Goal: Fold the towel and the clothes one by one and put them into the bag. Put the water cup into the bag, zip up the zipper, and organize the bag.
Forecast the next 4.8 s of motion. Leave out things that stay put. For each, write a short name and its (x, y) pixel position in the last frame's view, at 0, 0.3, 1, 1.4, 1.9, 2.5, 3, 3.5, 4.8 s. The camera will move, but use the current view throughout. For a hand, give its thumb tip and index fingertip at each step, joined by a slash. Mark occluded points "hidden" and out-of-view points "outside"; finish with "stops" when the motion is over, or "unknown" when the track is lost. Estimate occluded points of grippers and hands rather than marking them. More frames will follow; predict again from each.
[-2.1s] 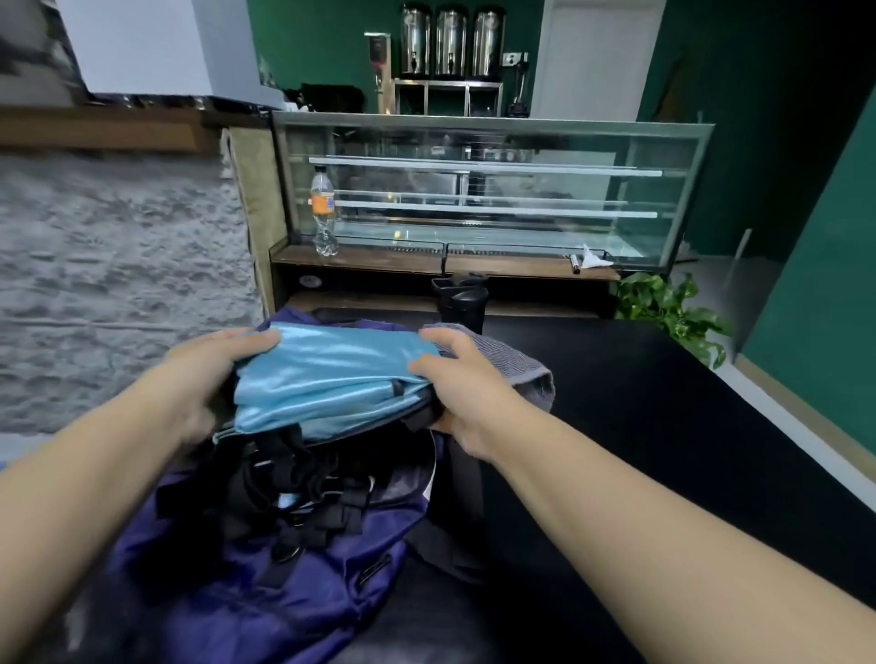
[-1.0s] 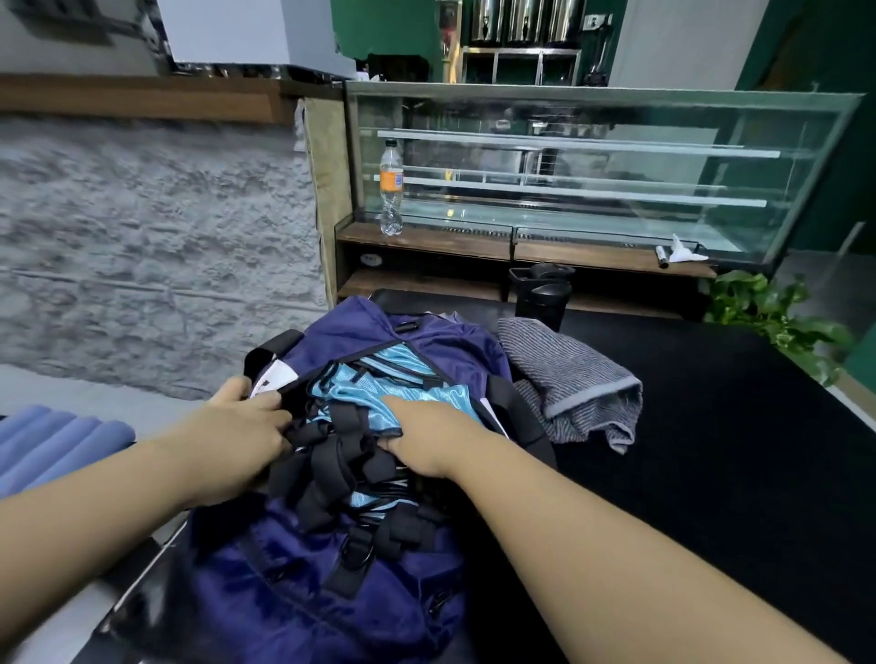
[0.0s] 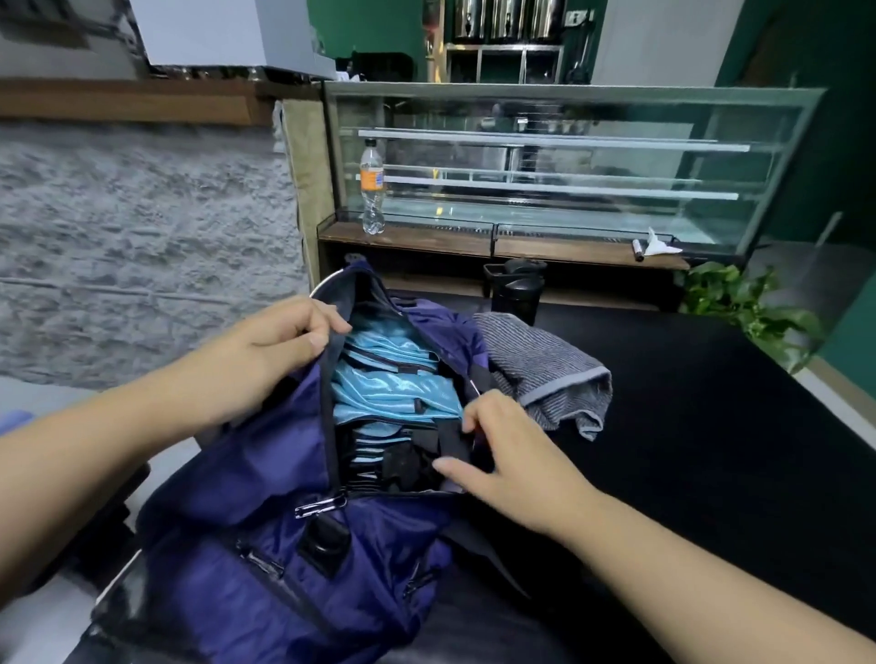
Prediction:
purple duffel bag: (335, 465) (347, 462) (397, 455) (399, 409) (412, 383) stops
grey striped towel: (545, 372) (545, 372) (545, 372) (545, 372) (540, 364) (577, 357) (680, 435) (662, 459) (687, 433)
left hand: (326, 340)/(319, 358) (324, 351)/(323, 367) (421, 347)/(417, 358) (462, 361)/(490, 403) (420, 365)/(468, 397) (551, 352)/(521, 289) (582, 417)/(577, 414) (693, 349)/(695, 358) (640, 306)/(663, 311)
right hand: (430, 460)/(457, 429) (502, 477)/(491, 480) (500, 398)/(477, 399) (523, 412)/(509, 403) (548, 399)/(536, 390) (624, 312)/(642, 289) (844, 289)/(835, 294) (667, 403)/(669, 361) (757, 314)/(741, 312)

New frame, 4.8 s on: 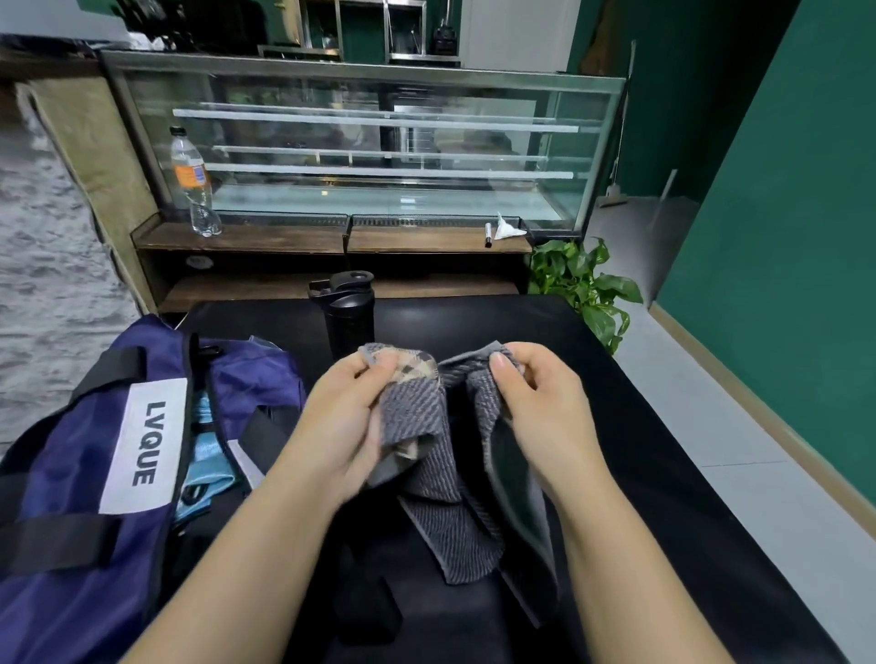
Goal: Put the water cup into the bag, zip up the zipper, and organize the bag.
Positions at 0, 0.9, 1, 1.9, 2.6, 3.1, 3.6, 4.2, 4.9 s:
grey striped towel: (458, 465) (464, 500) (464, 502) (484, 427) (511, 416) (469, 408) (479, 355) (489, 414) (481, 472)
left hand: (395, 358)/(417, 361) (417, 397)/(414, 411) (416, 401)/(408, 415) (419, 384)/(412, 384) (444, 463)/(418, 433) (357, 332)/(319, 337) (346, 216)/(326, 170) (456, 332)/(504, 311) (504, 345)/(473, 353)
right hand: (496, 355)/(485, 354) (441, 393)/(417, 403) (438, 389)/(414, 401) (624, 222)/(598, 246) (648, 230)/(617, 250) (658, 267)/(638, 290) (714, 215)/(686, 228) (637, 267)/(610, 268) (510, 319)/(466, 342)

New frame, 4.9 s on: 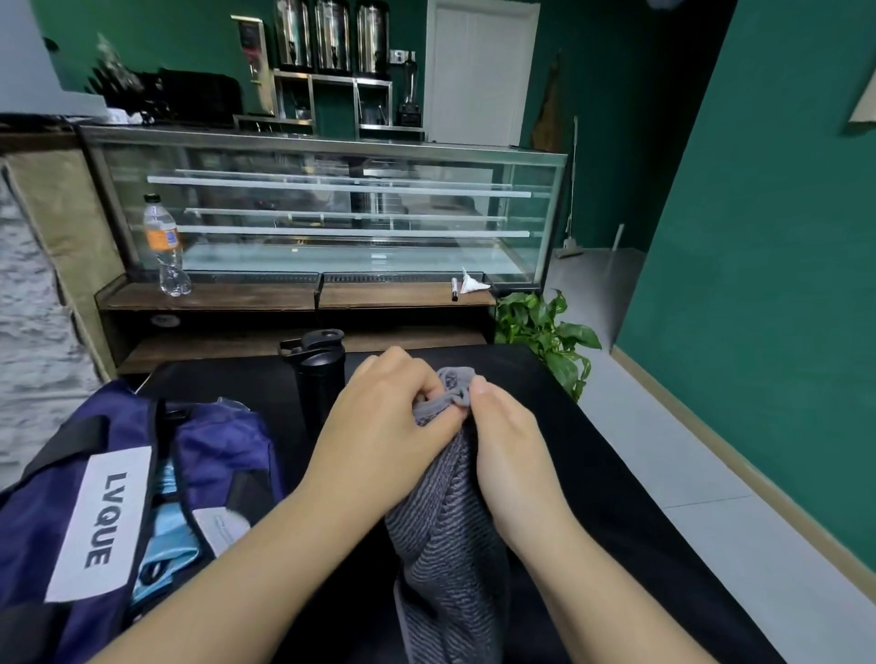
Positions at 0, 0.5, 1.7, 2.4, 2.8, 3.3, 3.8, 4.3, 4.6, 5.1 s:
grey striped towel: (449, 527) (450, 526) (434, 493) (429, 604) (439, 590) (444, 632) (441, 636) (439, 625) (437, 630) (455, 661)
left hand: (464, 404)/(436, 413) (463, 466)/(452, 451) (391, 347)/(382, 289) (382, 443)/(383, 421) (366, 487)/(378, 475) outside (390, 553)/(389, 579) (386, 562)/(377, 514) (402, 599)/(398, 568) (374, 651)/(414, 658)
right hand: (469, 379)/(431, 401) (467, 388)/(443, 389) (544, 303)/(526, 342) (484, 433)/(483, 436) (498, 454)/(488, 454) outside outside/(499, 661) outside/(501, 653) outside/(506, 660) (478, 658)/(511, 602)

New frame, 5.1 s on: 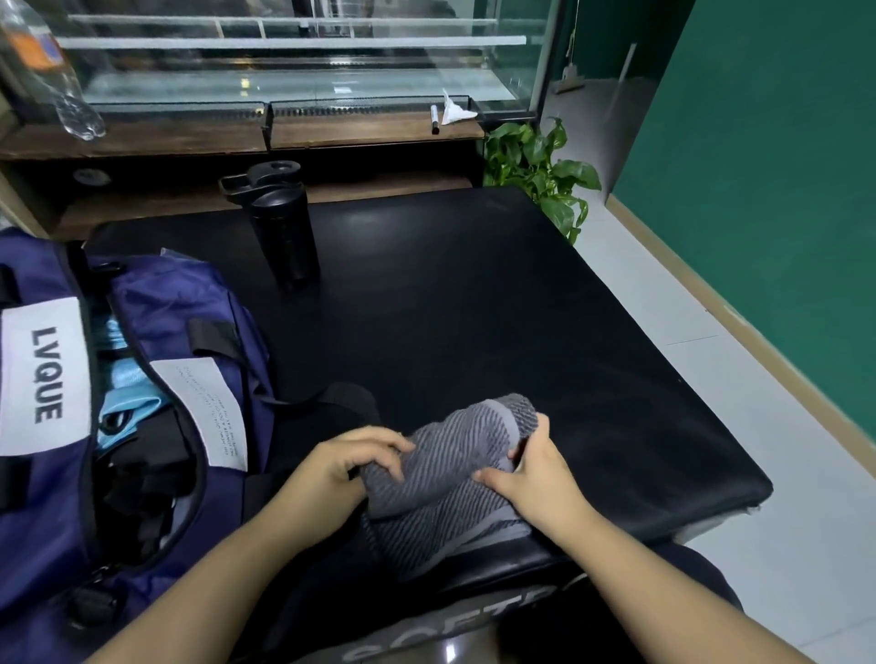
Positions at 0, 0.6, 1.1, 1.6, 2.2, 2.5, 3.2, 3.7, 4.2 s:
purple duffel bag: (123, 431) (123, 431) (123, 431) (123, 431) (73, 485) outside outside outside (63, 509)
grey striped towel: (449, 479) (439, 501) (445, 494) (422, 475) (284, 371) (146, 358) outside (3, 606) (7, 604)
left hand: (370, 477)/(407, 480) (381, 516)/(427, 468) (375, 504)/(393, 489) (374, 469)/(381, 451) (137, 563)/(132, 572) (77, 663)/outside outside outside outside
right hand: (470, 475)/(502, 429) (478, 470)/(453, 414) (488, 525)/(471, 498) (458, 509)/(439, 451) (282, 385)/(277, 347) (147, 348)/(143, 334) outside outside/(3, 578) (183, 405)/(220, 398)

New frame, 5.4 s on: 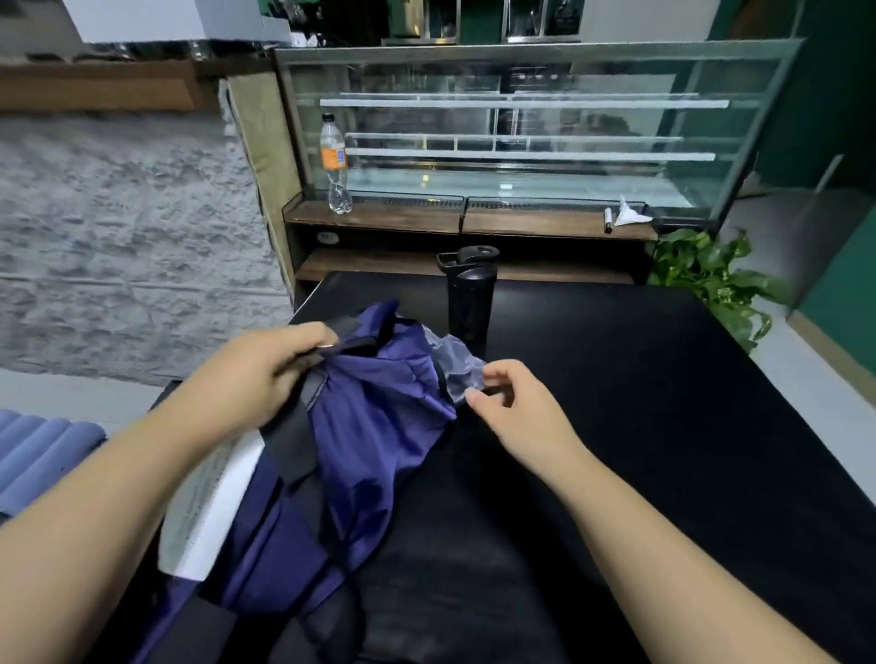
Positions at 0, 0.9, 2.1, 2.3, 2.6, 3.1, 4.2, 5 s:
purple duffel bag: (294, 465) (362, 443) (351, 431) (354, 436) (350, 444) (353, 457) (364, 459) (378, 442)
black shaker cup: (471, 296) (471, 296) (467, 301) (473, 307) (545, 325) (635, 388) (665, 415) (556, 413)
left hand: (307, 359)/(338, 351) (436, 361)/(427, 374) (447, 366)/(424, 400) (448, 369)/(426, 403) (453, 377)/(429, 407) (560, 427)/(521, 399) (506, 396)/(487, 413) (541, 379)/(516, 399)
right hand: (463, 392)/(475, 376) (512, 386)/(518, 374) (453, 303)/(477, 253) (463, 310)/(483, 264) (533, 331)/(562, 284) (633, 401)/(674, 351) (670, 411)/(722, 357) (528, 440)/(567, 389)

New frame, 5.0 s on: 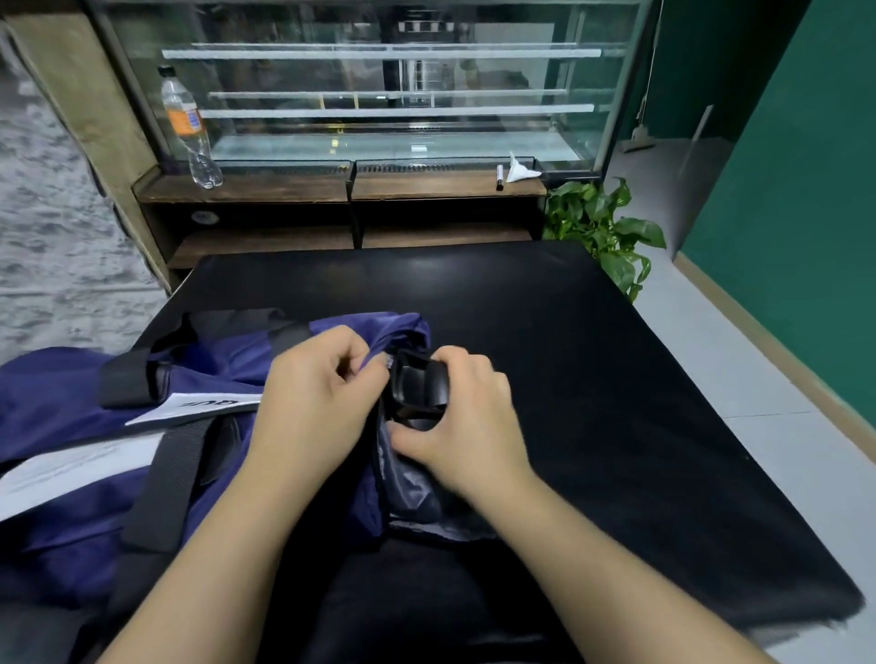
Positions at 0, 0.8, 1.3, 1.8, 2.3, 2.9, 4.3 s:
purple duffel bag: (185, 459) (191, 432) (207, 440) (205, 447) (202, 453) (135, 492) (214, 462)
black shaker cup: (415, 387) (400, 363) hidden hidden hidden hidden hidden
left hand: (386, 355)/(355, 382) (379, 312)/(350, 341) (380, 319)/(373, 350) (380, 335)/(404, 331) (389, 353)/(410, 328) (227, 421)/(258, 362) outside
right hand: (386, 421)/(425, 360) (373, 367)/(383, 371) (405, 352)/(398, 355) (402, 355)/(383, 372) (451, 368)/(443, 403) (267, 387)/(285, 366) outside

